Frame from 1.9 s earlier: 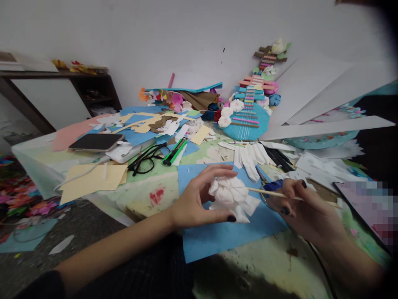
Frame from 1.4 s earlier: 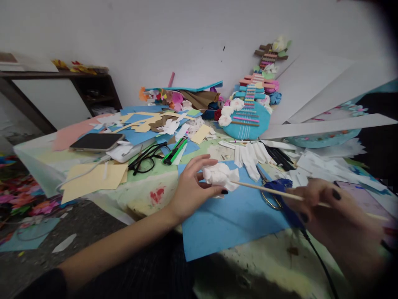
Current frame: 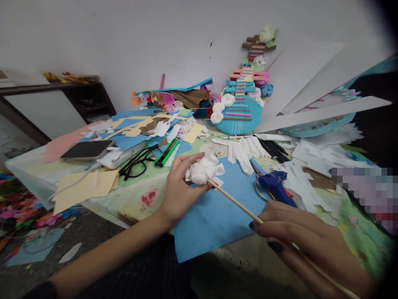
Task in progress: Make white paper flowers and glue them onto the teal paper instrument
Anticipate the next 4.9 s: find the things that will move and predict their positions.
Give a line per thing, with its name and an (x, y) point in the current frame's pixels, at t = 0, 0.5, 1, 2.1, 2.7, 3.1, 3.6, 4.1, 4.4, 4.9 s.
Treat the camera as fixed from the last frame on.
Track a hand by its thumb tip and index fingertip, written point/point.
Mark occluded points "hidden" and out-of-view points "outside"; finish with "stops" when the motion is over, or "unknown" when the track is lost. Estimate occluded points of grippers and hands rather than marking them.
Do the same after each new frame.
white paper flower: (205, 172) (206, 172) (200, 168) (205, 170) (211, 174) (209, 173) (215, 182) (218, 200) (210, 196) (210, 196)
thin wooden stick: (258, 220) (254, 217) (269, 221) (267, 211) (253, 217) (278, 212) (243, 203) stops
blue hot glue gun: (274, 184) (274, 184) (274, 184) (274, 184) (274, 184) (274, 184) (274, 184) (274, 184) (274, 183) (282, 176)
left hand: (216, 182)/(207, 156) (215, 181)/(210, 161) (212, 179)/(195, 151) (212, 180)/(202, 155) (221, 184)/(210, 158) (217, 181)/(207, 159) (220, 198)/(220, 168) (226, 225)/(229, 188) (217, 208)/(209, 194) (209, 188)/(208, 178)
right hand: (272, 238)/(256, 238) (268, 231)/(250, 234) (293, 251)/(274, 247) (280, 233)/(264, 228) (250, 230)/(242, 228) (266, 215)/(258, 212) (254, 203)/(237, 196) (270, 182)/(282, 196) (267, 191)/(285, 191) (279, 186)/(290, 189)

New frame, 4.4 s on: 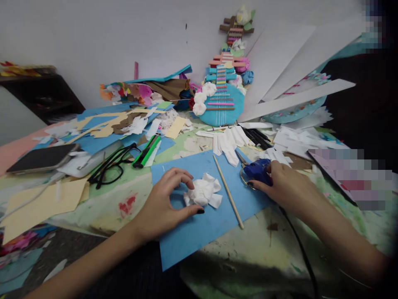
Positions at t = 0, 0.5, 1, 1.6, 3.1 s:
blue hot glue gun: (258, 171) (273, 162) (397, 136) outside outside
left hand: (202, 205)/(193, 192) (191, 185)/(190, 175) (191, 130)/(200, 133) (216, 163)/(205, 162) (283, 152)/(276, 151)
right hand: (252, 180)/(269, 177) (262, 173)/(272, 175) (306, 162)/(297, 159) (313, 153)/(301, 158) (341, 164)/(345, 157)

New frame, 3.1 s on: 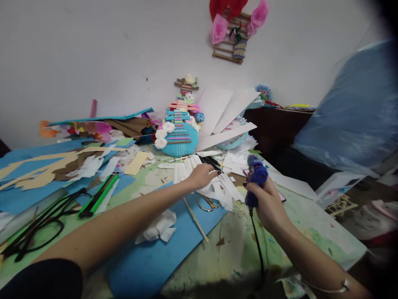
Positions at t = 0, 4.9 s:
blue hot glue gun: (256, 174) (177, 195)
left hand: (222, 176)/(219, 175) (194, 218)/(193, 200)

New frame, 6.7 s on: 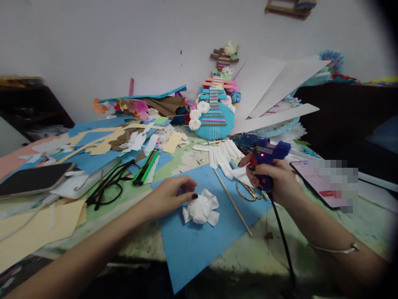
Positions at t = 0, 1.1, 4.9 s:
white paper flower: (201, 208) (198, 215) (197, 218)
blue hot glue gun: (264, 154) (241, 196) hidden
long translucent glue stick: (303, 154) (278, 184) hidden
left hand: (195, 193)/(198, 190) (198, 191)/(198, 192) (202, 216)/(202, 201)
right hand: (251, 170)/(246, 166) (237, 214)/(238, 215) unknown

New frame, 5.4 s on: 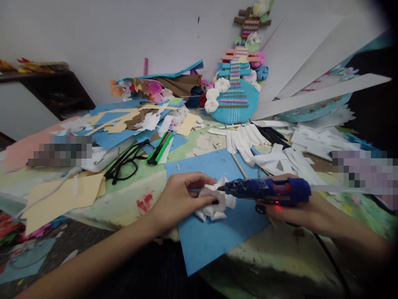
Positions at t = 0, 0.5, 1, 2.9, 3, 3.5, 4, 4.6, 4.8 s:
blue hot glue gun: (269, 191) (267, 190) (266, 190) (282, 180) (280, 179) (267, 188) (267, 189) (265, 188) (267, 185)
long translucent glue stick: (342, 188) (341, 189) (340, 190) (357, 181) (357, 180) (342, 186) (344, 190) stops
left hand: (218, 199)/(217, 185) (219, 197)/(217, 183) (219, 196)/(216, 183) (202, 178)/(203, 168) (211, 190)/(207, 166) (218, 198)/(218, 177) (220, 195)/(220, 178) (221, 198)/(221, 174) (222, 200)/(222, 179)

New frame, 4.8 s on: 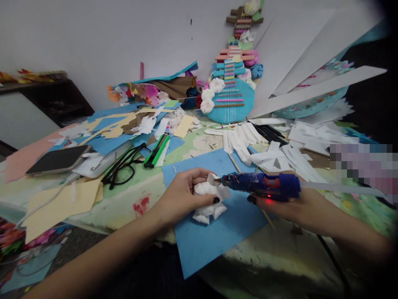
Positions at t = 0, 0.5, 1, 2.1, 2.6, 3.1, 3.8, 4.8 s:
white paper flower: (210, 199) (210, 200) (210, 199) (208, 196) (207, 195) (207, 190) (202, 186) (202, 182)
blue hot glue gun: (262, 184) (260, 186) (263, 184) (272, 193) (273, 191) (284, 186) hidden (266, 188)
long translucent glue stick: (337, 189) (335, 189) (339, 189) (352, 206) (355, 205) (368, 206) hidden (350, 215)
left hand: (217, 200)/(218, 179) (219, 202)/(220, 181) (219, 201)/(219, 181) (219, 191)/(217, 178) (218, 189)/(215, 176) (216, 185)/(214, 173) (206, 175)/(209, 170) (208, 172)/(207, 165)
right hand: (252, 197)/(257, 199) (252, 196)/(252, 194) (253, 192)/(254, 192) (257, 205)/(263, 209) (258, 203)/(267, 208) (263, 195)/(266, 197) unknown

